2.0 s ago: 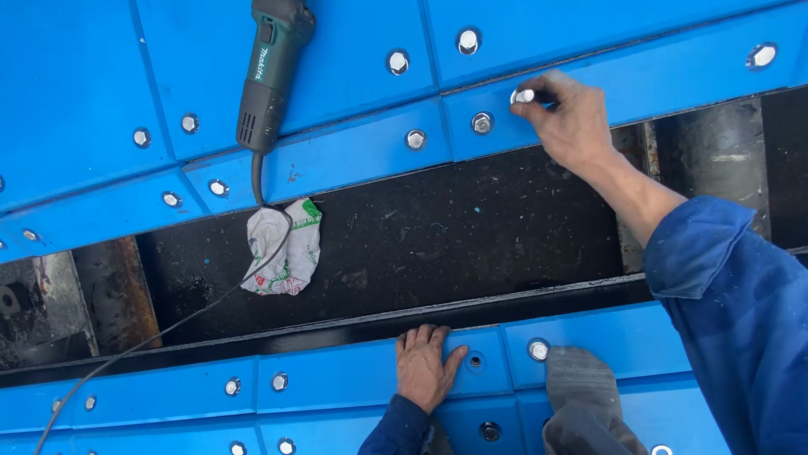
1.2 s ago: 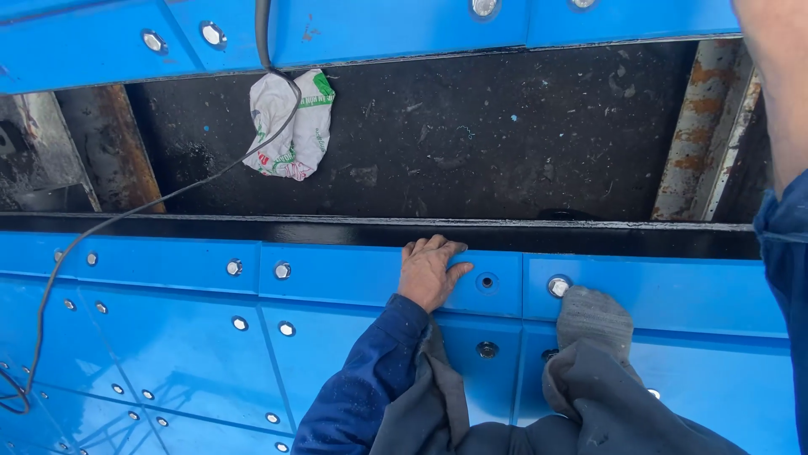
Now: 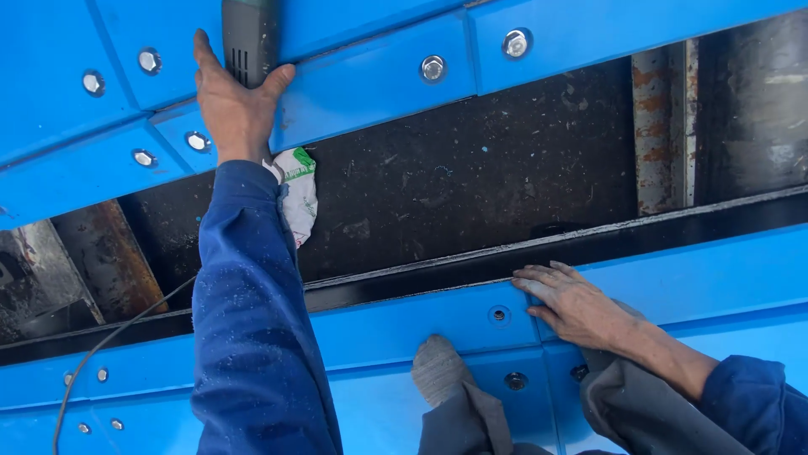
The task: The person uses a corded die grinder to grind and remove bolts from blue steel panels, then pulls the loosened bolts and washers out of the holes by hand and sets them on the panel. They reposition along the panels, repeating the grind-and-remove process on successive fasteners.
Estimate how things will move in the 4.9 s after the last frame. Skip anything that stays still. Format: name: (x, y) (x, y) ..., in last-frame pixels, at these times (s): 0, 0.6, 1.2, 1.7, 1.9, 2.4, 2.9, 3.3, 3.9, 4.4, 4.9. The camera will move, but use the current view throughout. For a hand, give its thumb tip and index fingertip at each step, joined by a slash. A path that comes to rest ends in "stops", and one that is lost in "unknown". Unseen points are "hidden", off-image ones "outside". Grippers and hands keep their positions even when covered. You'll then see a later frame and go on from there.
green Makita corded die grinder: (251, 28) (355, 148) (456, 380) (510, 451) outside (522, 441) (554, 424) (574, 425) (572, 419) (553, 405) (544, 392)
left hand: (297, 74)/(201, 31) (338, 265)/(314, 243) outside/(285, 390) (364, 449)/(326, 301) outside/(375, 352) outside/(424, 368) (537, 441)/(485, 368) (528, 437)/(473, 369) (543, 443)/(486, 376) (527, 422)/(470, 358) (523, 395)/(465, 336)
right hand: (529, 313)/(513, 280) (564, 239)/(589, 176) (488, 317)/(474, 286) (500, 403)/(458, 324) (503, 373)/(458, 337) (503, 381)/(478, 357) (513, 370)/(493, 349) (511, 365)/(488, 344) (507, 358)/(486, 342) (504, 352)/(486, 337) (504, 350)/(492, 338)

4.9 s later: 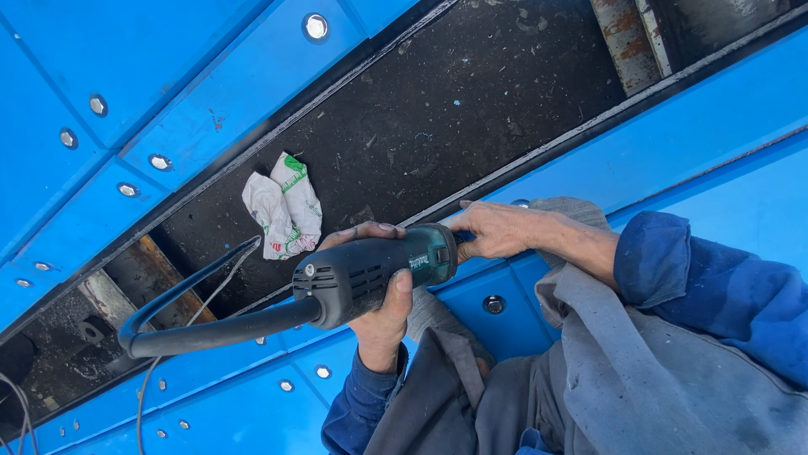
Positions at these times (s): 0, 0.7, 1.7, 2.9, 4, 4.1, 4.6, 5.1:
left hand: (410, 270)/(351, 232) (410, 271)/(353, 232) (409, 261)/(346, 227) (423, 260)/(360, 221) (424, 263)/(358, 224) (424, 262)/(360, 224) (420, 269)/(356, 229) (426, 275)/(359, 239)

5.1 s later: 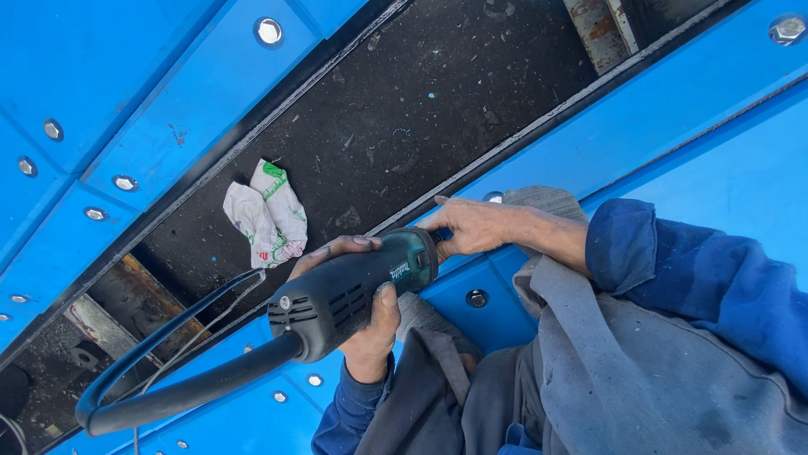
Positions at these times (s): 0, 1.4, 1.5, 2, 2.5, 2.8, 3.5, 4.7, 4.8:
green Makita corded die grinder: (394, 264) (379, 261) (369, 266) (272, 296) (330, 288) (362, 270) (372, 263) (302, 286) (312, 286)
left hand: (395, 282)/(324, 251) (370, 279)/(300, 245) (352, 289)/(283, 257) (187, 350)/(159, 308) (269, 322)/(228, 284) (330, 283)/(277, 249) (358, 279)/(293, 245) (258, 315)/(207, 278) (269, 311)/(217, 275)
right hand: (435, 262)/(420, 257) (428, 267)/(415, 254) (420, 270)/(406, 254) (340, 303)/(335, 259) (407, 284)/(385, 265) (419, 274)/(406, 260) (424, 264)/(415, 255) (465, 276)/(418, 202) (462, 274)/(416, 203)

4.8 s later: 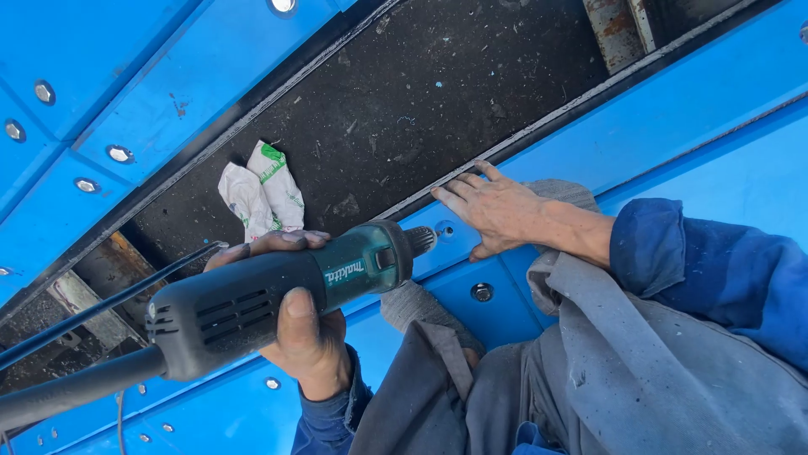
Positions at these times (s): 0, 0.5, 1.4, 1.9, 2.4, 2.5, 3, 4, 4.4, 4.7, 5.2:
green Makita corded die grinder: (343, 267) (363, 249) (380, 241) (377, 240) (383, 242) (384, 241) (383, 242) (348, 263) (233, 307) (196, 291) (200, 257)
left hand: (302, 290)/(241, 249) (334, 267)/(274, 231) (355, 252)/(291, 225) (353, 253)/(287, 223) (361, 252)/(290, 226) (362, 252)/(291, 225) (364, 253)/(293, 226) (305, 291)/(238, 257) (139, 357)/(113, 318) (90, 341)/(105, 298) (116, 291)/(147, 260)
right hand: (478, 264)/(435, 189) (474, 265)/(430, 192) (475, 265)/(433, 193) (476, 263)/(435, 195) (474, 265)/(434, 196) (474, 264)/(434, 195) (475, 261)/(426, 205) (477, 263)/(427, 201) (479, 267)/(440, 197) stops

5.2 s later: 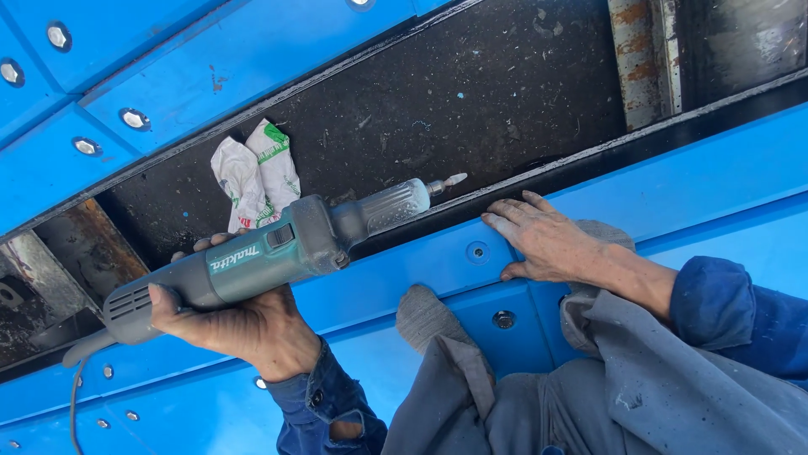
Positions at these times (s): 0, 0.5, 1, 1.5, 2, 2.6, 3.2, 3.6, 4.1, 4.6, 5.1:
green Makita corded die grinder: (246, 263) (206, 165) (425, 156) (457, 129) outside outside outside stops
silver hex bolt with washer: hidden hidden outside outside outside outside (548, 21) (562, 92) (515, 159) (481, 247) (475, 257)
left hand: (151, 293)/(181, 257) (125, 203)/(168, 155) (376, 218)/(349, 171) (470, 230)/(401, 172) (236, 15)/(167, 5) outside (428, 38)/outside (430, 22)/outside (430, 33)/outside (447, 240)/(436, 227) (447, 246)/(436, 234)
right hand: (508, 280)/(483, 216) (484, 210)/(483, 168) (459, 128)/(478, 103) (472, 100)/(515, 10) outside outside (555, 15)/(556, 20) (561, 90)/(558, 96) (512, 165)/(509, 161) (492, 254)/(483, 239) (486, 269)/(474, 255)

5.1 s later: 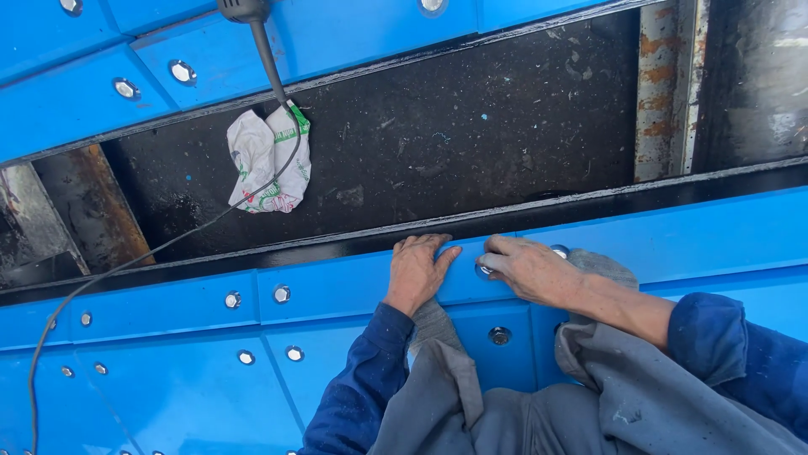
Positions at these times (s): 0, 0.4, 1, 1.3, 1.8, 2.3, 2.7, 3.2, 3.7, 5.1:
right hand: (493, 280)/(483, 265) (506, 278)/(491, 271) (501, 290)/(501, 281) (497, 296)/(492, 281) (504, 279)/(489, 265) (495, 276)/(489, 261) (493, 280)/(490, 263) (493, 281)/(495, 265) (493, 280)/(490, 268) (506, 274)/(490, 267)

